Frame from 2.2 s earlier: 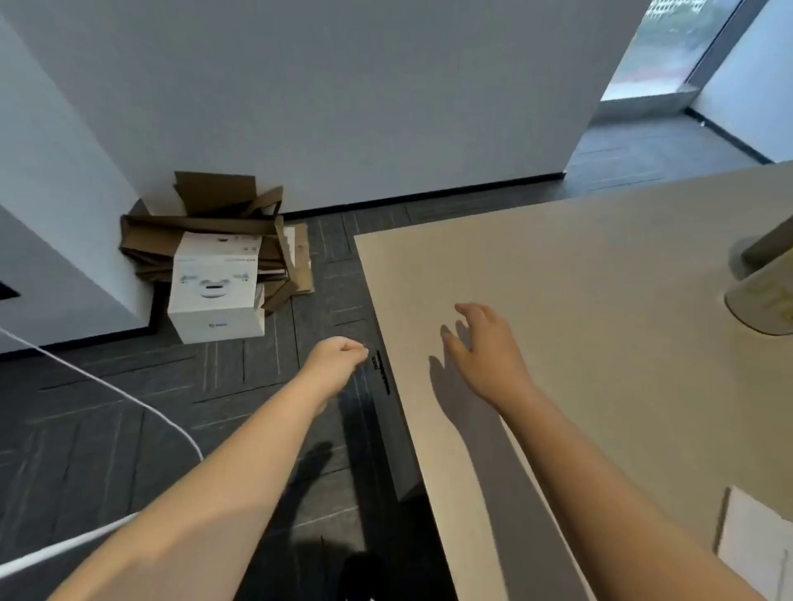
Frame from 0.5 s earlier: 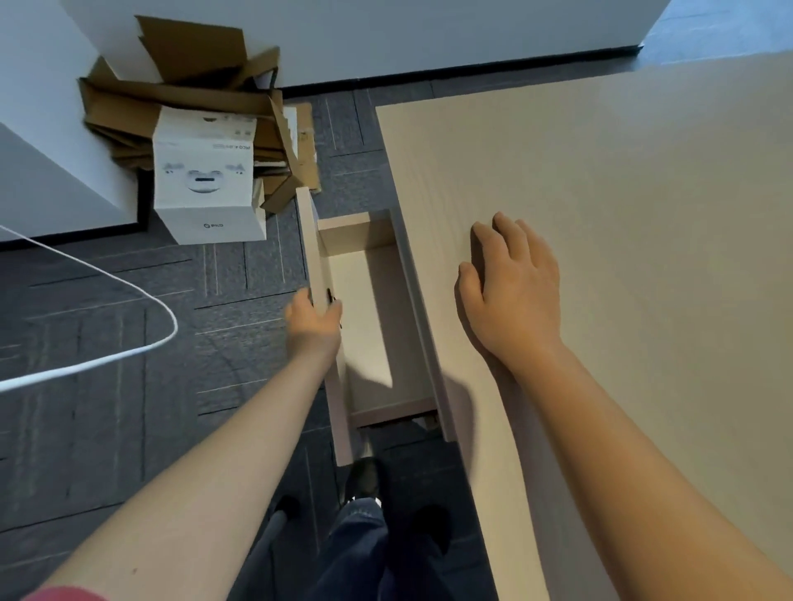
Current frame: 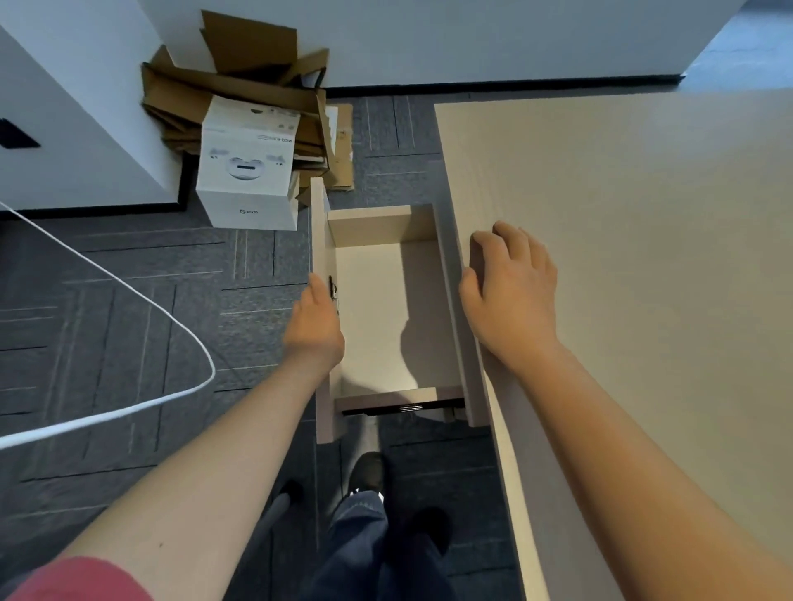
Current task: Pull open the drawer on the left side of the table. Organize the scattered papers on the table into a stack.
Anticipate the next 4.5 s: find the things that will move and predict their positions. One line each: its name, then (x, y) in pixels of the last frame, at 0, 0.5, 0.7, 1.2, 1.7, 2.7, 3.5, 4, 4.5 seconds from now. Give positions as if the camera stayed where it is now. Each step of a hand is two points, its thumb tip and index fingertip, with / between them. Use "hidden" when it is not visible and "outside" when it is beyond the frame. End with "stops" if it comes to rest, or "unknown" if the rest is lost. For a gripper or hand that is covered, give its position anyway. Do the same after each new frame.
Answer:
light wooden drawer: (384, 310) (358, 319) stops
left hand: (326, 324)/(305, 271) (322, 282)/(322, 262) (440, 213)/(444, 209) outside outside outside outside outside outside
right hand: (471, 268)/(478, 239) (489, 247)/(494, 227) (596, 229)/(598, 201) outside outside outside outside outside outside

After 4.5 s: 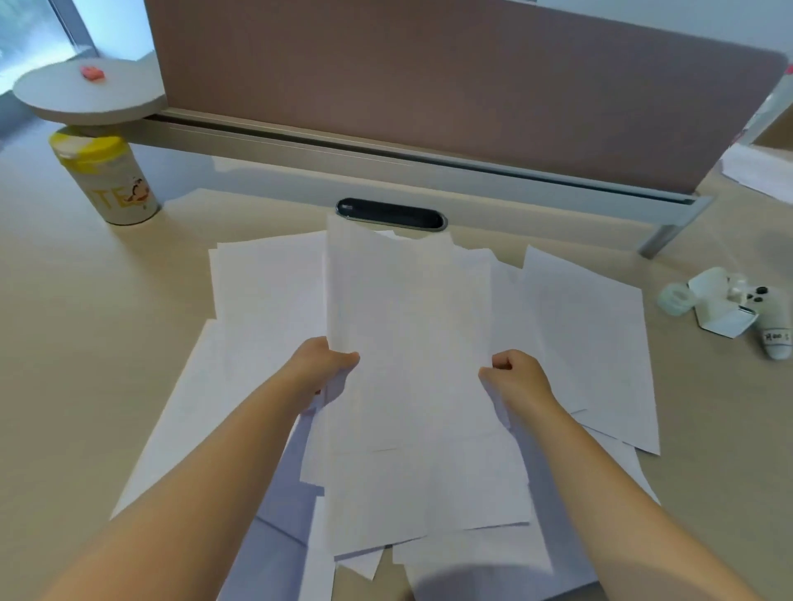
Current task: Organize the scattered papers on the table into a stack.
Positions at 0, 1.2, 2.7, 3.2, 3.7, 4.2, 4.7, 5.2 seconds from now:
stack of white paper sheets: (415, 384) (470, 368) (393, 360) (384, 363) (382, 386) (370, 379) (317, 364) (428, 333)
left hand: (356, 357)/(352, 361) (403, 356)/(386, 344) (309, 327)/(297, 340) (260, 385)/(229, 376) (254, 385)/(268, 397) (261, 372)/(288, 377) (246, 364)/(246, 352) (360, 314)/(346, 307)
right hand: (488, 378)/(485, 377) (526, 360)/(524, 355) (449, 334)/(444, 325) (454, 334)/(450, 319) (462, 361)/(457, 355) (441, 358)/(427, 340) (388, 345)/(401, 329) (493, 320)/(498, 288)

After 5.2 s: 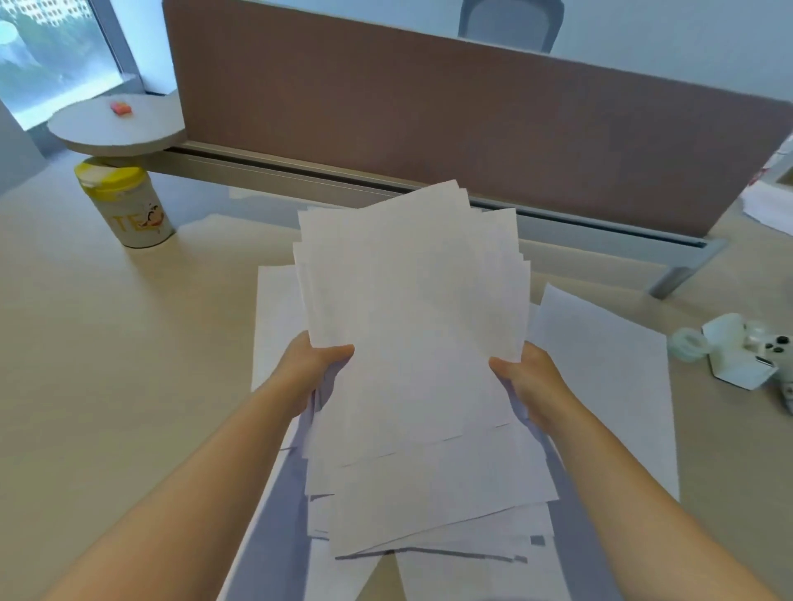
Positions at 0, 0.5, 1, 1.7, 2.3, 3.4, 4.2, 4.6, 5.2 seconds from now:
stack of white paper sheets: (419, 372) (560, 433) (580, 442) (544, 451) (447, 401) (393, 375) (375, 396) (383, 389) (424, 455)
left hand: (352, 349)/(340, 340) (457, 405)/(447, 400) (449, 415)/(461, 424) (479, 386)/(465, 389) (377, 375)/(363, 375) (338, 328)/(326, 334) (300, 342)/(274, 318) (270, 404)/(261, 403) (269, 450)/(269, 464)
right hand: (487, 361)/(496, 327) (625, 417)/(623, 406) (652, 415)/(657, 416) (596, 417)/(581, 413) (541, 390)/(554, 374) (462, 326)/(449, 329) (419, 366)/(427, 356) (444, 354)/(446, 335) (487, 399)/(477, 375)

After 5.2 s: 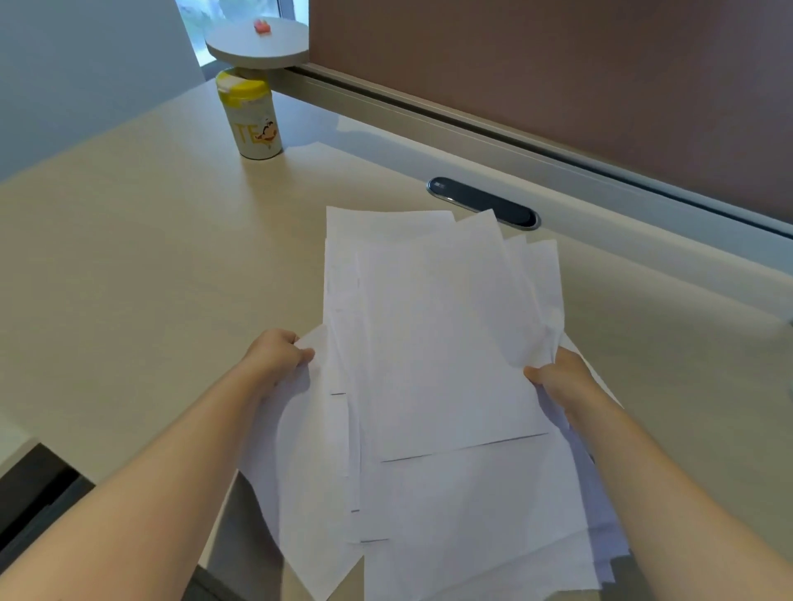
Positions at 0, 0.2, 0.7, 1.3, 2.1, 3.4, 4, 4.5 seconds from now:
stack of white paper sheets: (446, 403) (443, 403) (424, 333) (396, 336) (374, 366) (407, 312) (387, 295) (331, 3)
left hand: (308, 351)/(303, 359) (308, 357)/(306, 365) (293, 342)/(302, 348) (305, 322)/(305, 315) (301, 312)/(309, 322) (348, 255)/(343, 256) (321, 261)/(323, 257) (235, 138)/(222, 88)
right hand: (530, 371)/(527, 347) (520, 367)/(513, 351) (495, 314)/(505, 294) (462, 295)/(470, 283) (442, 338)/(452, 332) (487, 288)/(487, 288) (443, 281)/(448, 275) (444, 134)/(457, 138)

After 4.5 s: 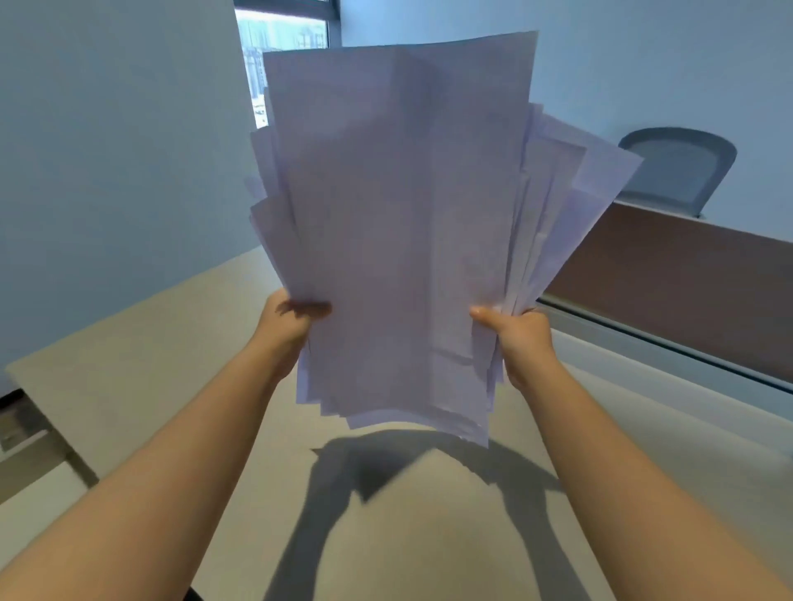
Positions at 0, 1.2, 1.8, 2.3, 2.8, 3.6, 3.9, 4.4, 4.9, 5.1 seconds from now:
stack of white paper sheets: (403, 242) (399, 311) (403, 308) (410, 318) (408, 327) (411, 328) (412, 322) (410, 329) (414, 330) (416, 325)
left hand: (341, 312)/(332, 277) (349, 307)/(342, 279) (363, 284)/(358, 263) (346, 204)/(345, 225) (362, 229)/(346, 230) (340, 233)/(350, 235) (371, 262)/(356, 242) (367, 303)/(366, 279) (374, 324)/(376, 300) (376, 324)/(379, 298)
right hand: (467, 310)/(475, 308) (451, 311)/(462, 296) (446, 286)/(457, 268) (452, 297)/(461, 271) (453, 290)/(466, 272) (471, 282)/(490, 245) (461, 301)/(469, 287) (453, 329)/(456, 308) (450, 341)/(456, 319) (458, 334)/(463, 314)

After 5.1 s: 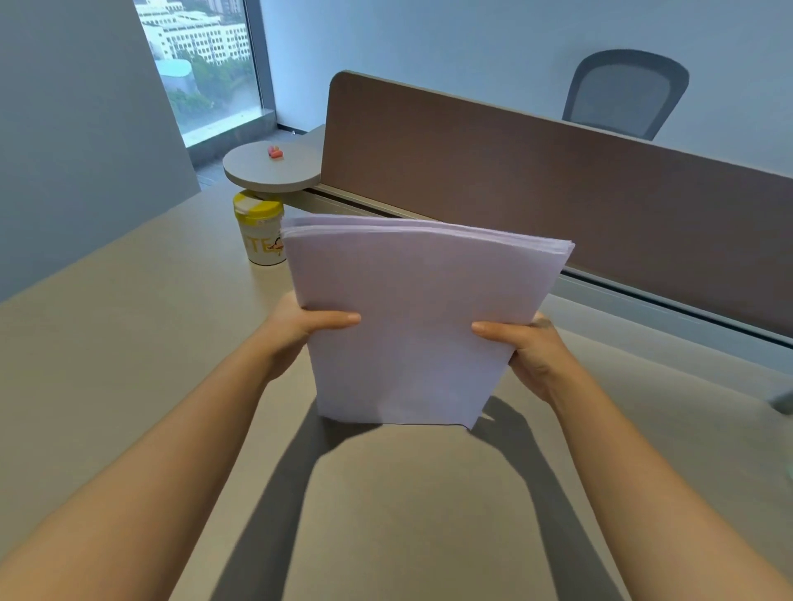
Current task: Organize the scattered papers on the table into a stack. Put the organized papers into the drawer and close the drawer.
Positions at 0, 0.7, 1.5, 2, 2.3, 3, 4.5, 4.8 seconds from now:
stack of white paper sheets: (411, 322) (389, 361) (276, 287) (245, 296) (253, 316) (130, 388) outside outside
left hand: (361, 329)/(358, 287) (330, 292)/(339, 296) (157, 332)/(138, 314) (144, 332)/(133, 308) (160, 357)/(140, 329) outside outside outside
right hand: (465, 327)/(472, 302) (465, 305)/(448, 297) (378, 304)/(385, 296) (336, 313)/(334, 300) (340, 344)/(336, 328) (267, 336)/(247, 344) outside outside

